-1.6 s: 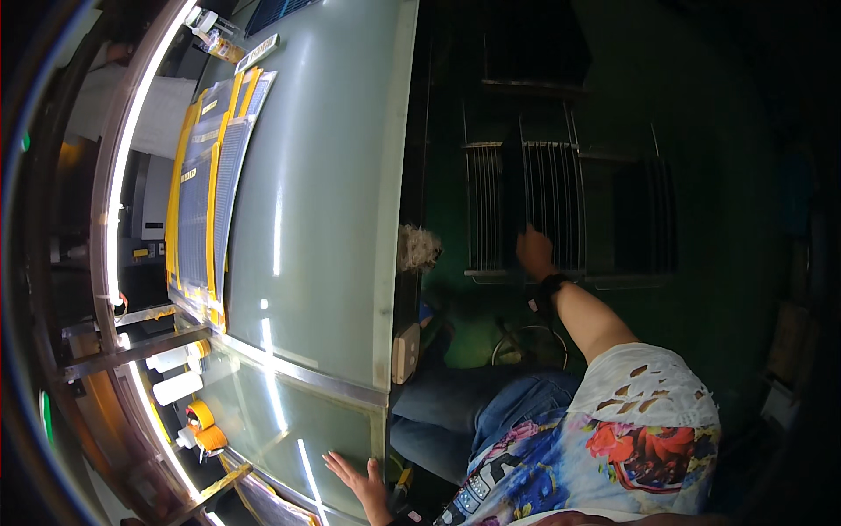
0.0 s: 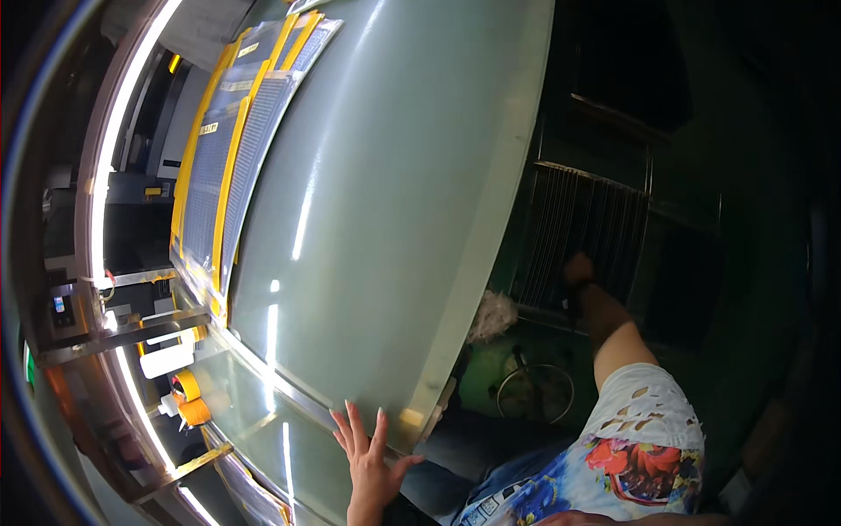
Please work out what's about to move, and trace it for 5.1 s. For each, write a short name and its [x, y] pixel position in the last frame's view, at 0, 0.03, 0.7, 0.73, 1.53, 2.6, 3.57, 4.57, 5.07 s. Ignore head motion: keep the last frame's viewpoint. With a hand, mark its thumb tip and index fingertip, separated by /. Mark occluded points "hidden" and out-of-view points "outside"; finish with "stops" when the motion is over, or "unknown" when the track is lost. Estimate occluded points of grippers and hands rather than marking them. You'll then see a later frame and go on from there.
blue rectangular panel: hidden hidden [688, 257] [696, 258] [315, 413] [312, 480] outside outside outside
left hand: [426, 457]/[386, 410] [423, 460]/[382, 414] [424, 438]/[385, 392] [423, 436]/[383, 390] [368, 488]/[326, 474] [334, 511]/[313, 513] unknown
right hand: [574, 264]/[578, 260] [567, 266]/[572, 262] [715, 285]/[709, 287] [727, 288]/[720, 290] [522, 476]/[510, 424] [375, 473]/[339, 471] outside [386, 456]/[359, 448] [395, 446]/[366, 439]

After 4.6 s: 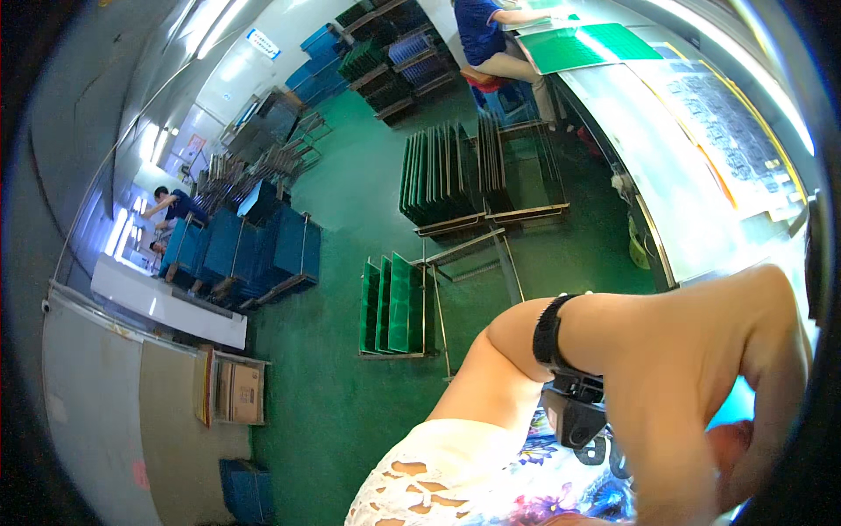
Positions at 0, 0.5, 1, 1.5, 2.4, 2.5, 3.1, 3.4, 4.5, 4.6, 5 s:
blue rectangular panel: [733, 405] [739, 407] [744, 409] [747, 410] [754, 450] [750, 457] [735, 436] stops
stack of yellow-edged film sleeves: [720, 125] [720, 125] [720, 125] [720, 125] [720, 125] [720, 125] [720, 125] [729, 130] [732, 106] [728, 111] [728, 125]
right hand: [690, 463]/[711, 445] [684, 457]/[706, 436] [678, 470]/[704, 451] [689, 453]/[710, 438] [709, 509]/[727, 495] [701, 516]/[718, 503] [795, 322]/[801, 305] [776, 348]/[782, 330] [780, 153]/[780, 154] [776, 156]/[776, 155] [744, 204]/[743, 193]

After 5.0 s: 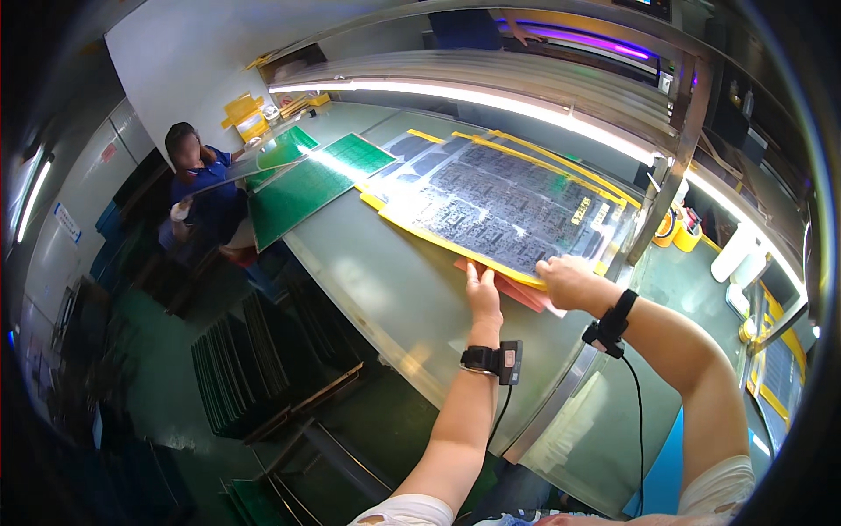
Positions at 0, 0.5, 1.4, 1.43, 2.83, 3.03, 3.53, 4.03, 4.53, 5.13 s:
stack of yellow-edged film sleeves: [499, 208] [479, 192] [495, 168] [497, 172] [525, 179] [509, 186] [508, 178] [515, 172] [504, 199] [519, 212]
yellow-edged sleeve of dark circle-patterned films: [433, 211] [432, 206] [436, 193] [437, 197] [407, 325] [415, 311] [410, 305] [410, 305] [410, 305] [416, 308]
pink copper-colored sheet: [526, 295] [526, 295] [544, 300] [547, 306] [586, 330] [586, 330] [595, 334] [535, 256] [541, 272] [502, 285]
left hand: [486, 270]/[471, 257] [444, 249]/[443, 248] [450, 220]/[452, 221] [450, 226]/[452, 226] [397, 403]/[390, 391] [395, 379]/[370, 366] [555, 345]/[528, 332] [480, 266]/[471, 261] [496, 243]/[467, 235] [378, 347]/[363, 358]
right hand: [553, 287]/[546, 274] [558, 229]/[550, 221] [569, 228]/[563, 214] [569, 231]/[564, 218] [589, 234]/[582, 230] [594, 231]/[588, 226] [598, 224]/[589, 217] [605, 215]/[596, 204] [584, 247]/[576, 244] [559, 298]/[558, 283]

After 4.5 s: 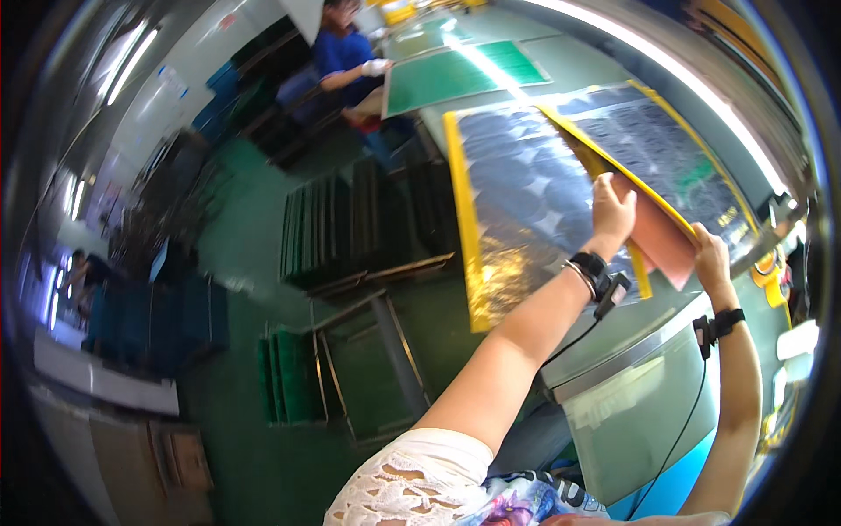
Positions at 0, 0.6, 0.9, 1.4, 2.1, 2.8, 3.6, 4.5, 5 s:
stack of yellow-edged film sleeves: [650, 151] [651, 167] [663, 172] stops
yellow-edged sleeve of dark circle-patterned films: [532, 210] [535, 217] [519, 239] [498, 301] [569, 235] [567, 234] [557, 234] [558, 215] [572, 229]
pink copper-colored sheet: [657, 237] [621, 230] [621, 230] [621, 230] hidden hidden hidden hidden hidden
left hand: [627, 190]/[605, 170] [484, 240]/[464, 246] [448, 252]/[452, 267] [436, 318]/[440, 308] [565, 333]/[561, 293] [562, 292]/[553, 294] [568, 304]/[562, 306] [590, 297]/[572, 302] [597, 323]/[593, 292]
right hand: [699, 236]/[693, 229] [659, 272]/[663, 257] [595, 337]/[598, 344] [546, 381]/[545, 375] [610, 330]/[605, 337] [607, 329]/[616, 318] [638, 309]/[634, 313] [621, 299]/[630, 289] [631, 295]/[624, 301]

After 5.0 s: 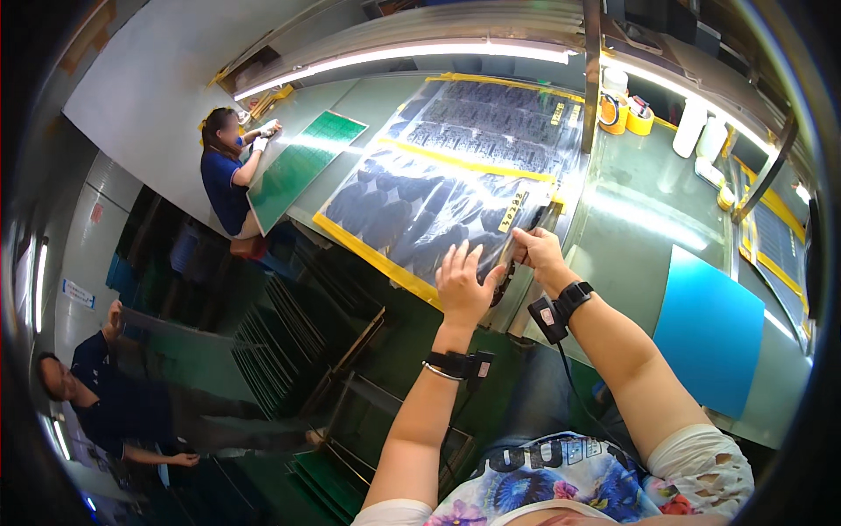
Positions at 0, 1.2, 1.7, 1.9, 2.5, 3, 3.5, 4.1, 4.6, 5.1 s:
yellow-edged sleeve of dark circle-patterned films: [427, 221] [399, 235] [414, 228] [428, 224] [441, 216] [457, 203] [450, 196] [462, 198] [428, 204] [419, 220]
left hand: [499, 266]/[481, 249] [514, 263]/[513, 262] [499, 254]/[495, 257] [530, 270]/[513, 251] [493, 258]/[490, 265] [472, 257]/[469, 260] [451, 245]/[453, 252] [474, 258]/[474, 256] [478, 255]/[479, 254] [494, 259]/[493, 257]
right hand: [515, 229]/[515, 237] [522, 236]/[521, 245] [539, 248]/[538, 257] [547, 245]/[547, 255] [546, 255]/[561, 245] [487, 230]/[498, 222] [517, 253]/[509, 238] [523, 254]/[544, 229] [520, 267]/[529, 256] [513, 243]/[514, 254]

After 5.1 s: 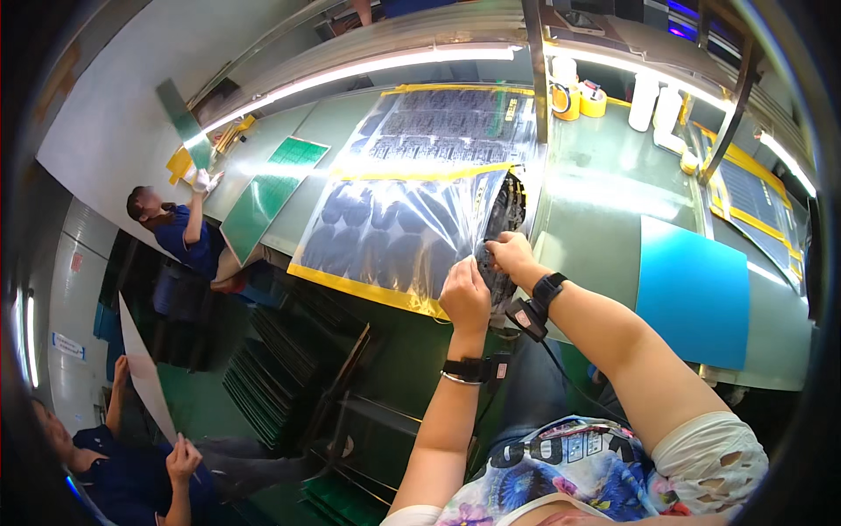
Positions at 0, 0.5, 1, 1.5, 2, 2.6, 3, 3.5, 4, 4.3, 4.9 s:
yellow-edged sleeve of dark circle-patterned films: [397, 237] [404, 244] [419, 245] [423, 241] [421, 246] [410, 196] [388, 153] [394, 207] stops
transparent film with black circuit markings: [502, 243] [578, 264] [593, 278] [628, 292] [632, 302] [653, 295] [658, 263] [624, 248] [606, 246] [609, 246] [616, 260]
left hand: [472, 261]/[470, 259] [481, 282]/[469, 273] [443, 317]/[460, 326] [434, 308]/[435, 312] [421, 297]/[418, 296] [410, 284]/[395, 276] [427, 207]/[415, 209] [522, 327]/[518, 321] [496, 416]/[492, 420] [450, 417]/[441, 414] [453, 401]/[435, 408]
right hand: [487, 242]/[490, 252] [655, 281]/[655, 285] [671, 304]/[665, 311] [733, 331]/[723, 341] [724, 359]/[721, 353] [726, 377]/[728, 365] [724, 379]/[725, 366] [723, 340]/[719, 326] [706, 318]/[700, 302] [705, 320]/[697, 306] [706, 327]/[699, 313]

